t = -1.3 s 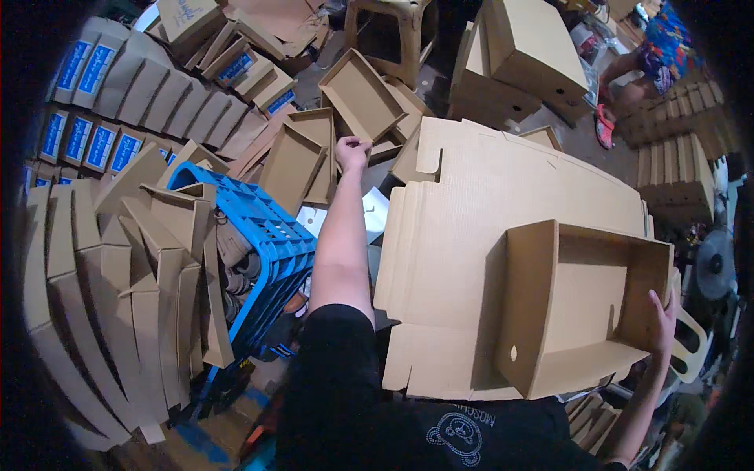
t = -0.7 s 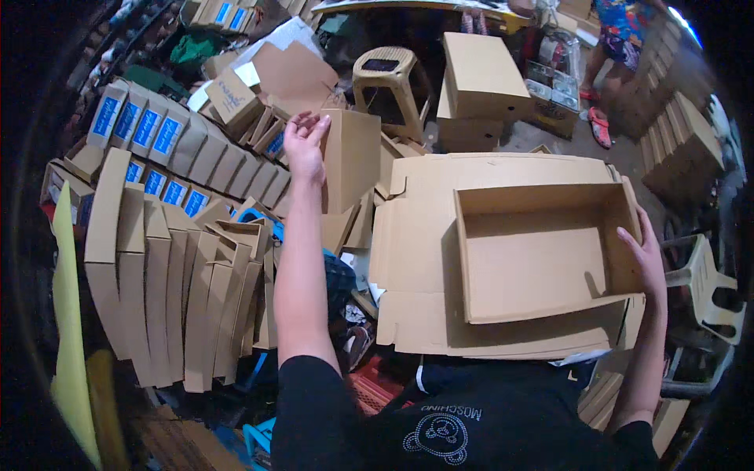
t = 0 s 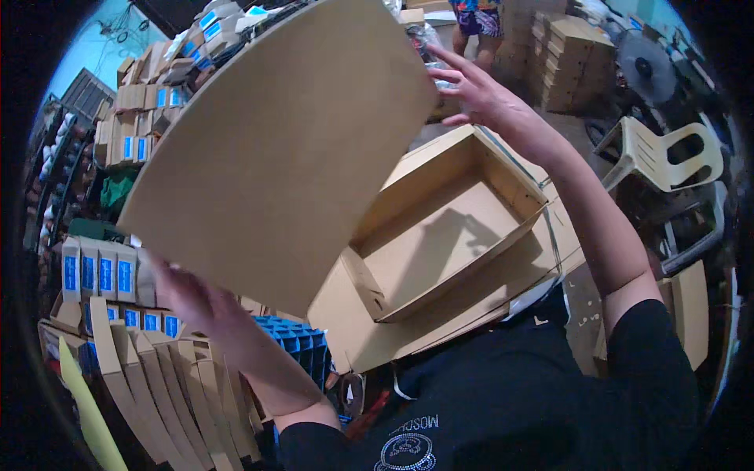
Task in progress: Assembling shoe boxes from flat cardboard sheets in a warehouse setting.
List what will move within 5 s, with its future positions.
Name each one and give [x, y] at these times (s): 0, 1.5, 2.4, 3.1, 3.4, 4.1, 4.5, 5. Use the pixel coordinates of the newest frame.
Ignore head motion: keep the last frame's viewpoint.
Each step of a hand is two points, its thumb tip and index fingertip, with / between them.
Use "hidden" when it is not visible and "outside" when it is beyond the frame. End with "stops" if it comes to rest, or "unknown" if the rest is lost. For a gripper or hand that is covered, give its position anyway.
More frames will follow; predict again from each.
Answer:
open cardboard shoe box base: [445, 226] hidden [463, 288] [450, 282] [458, 278] [420, 278] [425, 262] [425, 255]
brown cardboard shoe box lid: [283, 153] [428, 225] [434, 213] [420, 218] [426, 222] [388, 218] [410, 207] [413, 204]
left hand: [167, 255]/[162, 221] [347, 247]/[333, 213] [382, 264]/[344, 231] [356, 293]/[356, 274] [339, 285]/[355, 273] [293, 313]/[266, 258] [372, 320]/[354, 279] [373, 317]/[362, 279]
right hand: [463, 89]/[441, 48] [532, 202]/[528, 152] [522, 185]/[509, 136] [478, 189]/[482, 137] [500, 178]/[493, 167] [499, 239]/[487, 152] [525, 192]/[491, 131] [499, 249]/[491, 209]

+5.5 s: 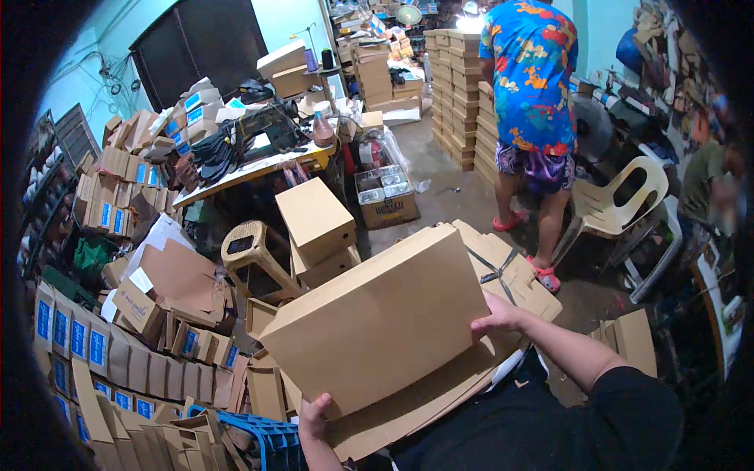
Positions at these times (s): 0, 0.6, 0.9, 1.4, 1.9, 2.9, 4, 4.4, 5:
open cardboard shoe box base: [383, 332] [414, 369] [423, 368] [436, 367] [426, 360] [430, 357] [560, 334] [586, 326] [591, 370]
brown cardboard shoe box lid: [359, 286] [397, 316] [402, 318] [417, 319] [409, 311] [404, 315] [448, 288] [615, 290] [617, 366]
left hand: [327, 397]/[324, 374] [337, 397]/[327, 396] outside [397, 346]/[378, 304] [363, 309]/[334, 296] [315, 346]/[321, 330] [298, 351]/[313, 333] [326, 338]/[320, 319] [334, 338]/[328, 324]
right hand: [468, 329]/[457, 281] [485, 282]/[475, 286] [488, 281]/[477, 292] [500, 285]/[486, 287] [458, 257]/[456, 209] [471, 229]/[465, 222] [526, 267]/[505, 258] [664, 314]/[650, 315] [623, 389]/[612, 396]

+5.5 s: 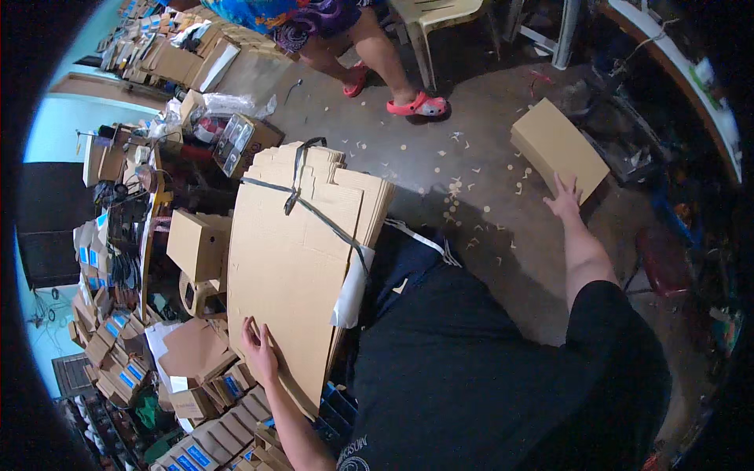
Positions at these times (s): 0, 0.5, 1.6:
flat die-cut cardboard sheet: [297, 277] [297, 277] [289, 335]
left hand: [262, 327]/[249, 318] [276, 320]/[257, 313] [245, 399]/[246, 387]
right hand: [544, 200]/[558, 170] [540, 167]/[549, 145] [301, 244]/[275, 220]

